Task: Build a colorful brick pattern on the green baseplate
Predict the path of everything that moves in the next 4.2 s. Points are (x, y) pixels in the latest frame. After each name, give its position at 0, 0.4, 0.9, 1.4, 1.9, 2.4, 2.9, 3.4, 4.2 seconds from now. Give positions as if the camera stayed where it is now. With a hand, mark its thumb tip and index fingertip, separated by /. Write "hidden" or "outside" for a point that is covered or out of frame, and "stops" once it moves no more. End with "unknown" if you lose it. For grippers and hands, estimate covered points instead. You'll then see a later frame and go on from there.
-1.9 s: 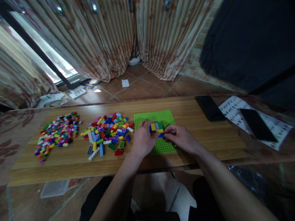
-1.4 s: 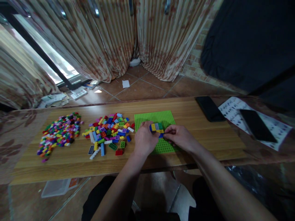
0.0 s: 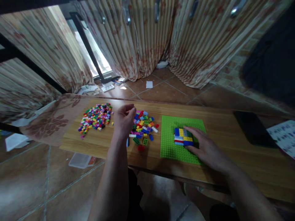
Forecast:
left hand: (137, 109)/(136, 106) (121, 105)/(121, 102) (118, 110)/(119, 108) (123, 119)/(123, 116) (120, 124)/(125, 116) (127, 119)/(128, 116) (126, 118)/(127, 112) (134, 121)/(137, 115) (133, 131)/(136, 122)
right hand: (187, 144)/(183, 128) (174, 142)/(172, 132) (140, 156)/(135, 154) (145, 146)/(140, 143) (148, 145)/(143, 144) stops

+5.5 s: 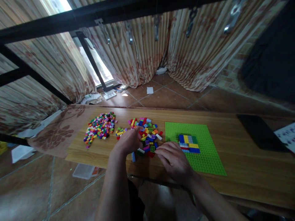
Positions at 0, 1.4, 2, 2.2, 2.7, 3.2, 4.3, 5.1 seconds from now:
dark green brick: hidden hidden (165, 142) (166, 141) (171, 142) (169, 141) stops
left hand: (138, 145)/(143, 130) (141, 143)/(144, 137) (166, 142)/(166, 130) (167, 140)/(166, 131) (140, 140)/(143, 137) (120, 124)/(122, 120) (125, 132)/(128, 130) (134, 133)/(139, 127)
right hand: (158, 154)/(154, 155) (155, 150)/(151, 150) (162, 146)/(161, 140) (164, 145)/(164, 140) (173, 137)/(169, 137) (168, 143)/(167, 135) (165, 145)/(165, 137) (165, 144)/(165, 137)

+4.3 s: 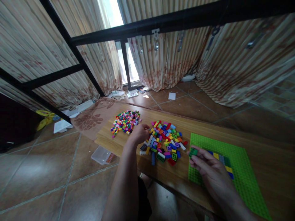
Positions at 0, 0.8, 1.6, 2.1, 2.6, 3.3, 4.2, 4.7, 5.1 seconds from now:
dark green brick: (194, 153) (194, 152) (193, 152) (231, 157) (216, 164) (216, 164) (216, 163) (217, 164) (218, 166)
left hand: (148, 131)/(150, 130) (156, 134)/(162, 129) (158, 133)/(160, 131) (174, 127)/(176, 125) (204, 156)/(204, 148) (209, 158)/(203, 144) (212, 157)/(205, 145) (214, 159)/(206, 148) (209, 152)/(204, 144)
right hand: (193, 155)/(192, 147) (193, 155)/(192, 147) (190, 157)/(191, 146) (227, 161)/(229, 152) (218, 171)/(214, 159) (235, 163)/(230, 157) (217, 163)/(225, 153) (217, 163)/(224, 151) (238, 160)/(233, 153)

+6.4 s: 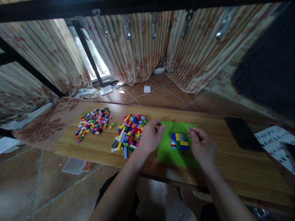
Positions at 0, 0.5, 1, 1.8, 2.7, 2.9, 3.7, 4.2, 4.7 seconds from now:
lime green square brick: (145, 145) (145, 145) (145, 145) (145, 145) hidden hidden (157, 135) (167, 134) (172, 142)
left hand: (164, 127)/(163, 123) (125, 114)/(126, 109) (123, 114)/(124, 110) (123, 115)/(123, 111) (127, 114)/(126, 111) (127, 114)/(127, 111) (155, 133)/(158, 129) (166, 140)/(171, 133) (170, 146)/(173, 141)
right hand: (192, 132)/(188, 129) (158, 143)/(155, 141) (147, 144)/(144, 142) (150, 148)/(142, 145) (144, 147)/(142, 148) (144, 147)/(142, 148) (159, 134)/(158, 135) (170, 131)/(168, 138) (203, 124)/(199, 127)

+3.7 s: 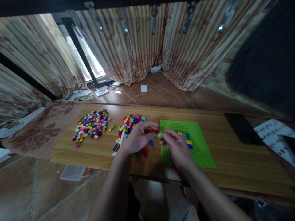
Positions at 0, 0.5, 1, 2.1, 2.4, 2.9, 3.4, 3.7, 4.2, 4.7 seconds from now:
lime green square brick: (159, 135) (170, 134) (175, 142) (177, 142) (178, 142) (178, 142) (178, 142) (178, 142) hidden hidden
left hand: (158, 134)/(160, 129) (170, 141)/(174, 133) (173, 146)/(176, 141) (174, 142)/(175, 140) (175, 140)/(176, 142) (175, 141)/(177, 144) (175, 140)/(176, 141) (175, 140)/(176, 142) (177, 139)/(176, 143) (178, 141)/(174, 138)
right hand: (162, 134)/(161, 135) (174, 131)/(171, 138) (207, 122)/(202, 125) (198, 127)/(196, 129) (190, 135)/(187, 133) (187, 136)/(186, 133) (185, 137)/(185, 134) (183, 139)/(185, 134) stops

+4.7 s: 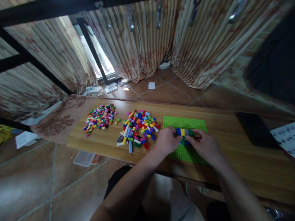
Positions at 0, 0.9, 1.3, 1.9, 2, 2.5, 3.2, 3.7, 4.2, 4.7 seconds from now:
small red brick: (159, 126) (159, 126) (159, 126) (157, 127) (157, 127) (182, 125) hidden hidden hidden (180, 142)
left hand: (181, 137)/(177, 135) (128, 106)/(128, 108) (126, 107)/(126, 107) (132, 108)/(131, 107) (133, 108)/(132, 107) (155, 116)/(154, 117) (176, 134)/(177, 137) (173, 138)/(176, 140) (176, 140)/(177, 139) (177, 140)/(177, 137)
right hand: (187, 136)/(191, 132) (155, 137)/(152, 136) (152, 140)/(153, 137) (159, 128)/(156, 126) (158, 128)/(156, 128) (183, 123)/(179, 122) (184, 139)/(178, 140) (179, 141)/(175, 142) (180, 142)/(176, 139) (196, 132)/(196, 127)

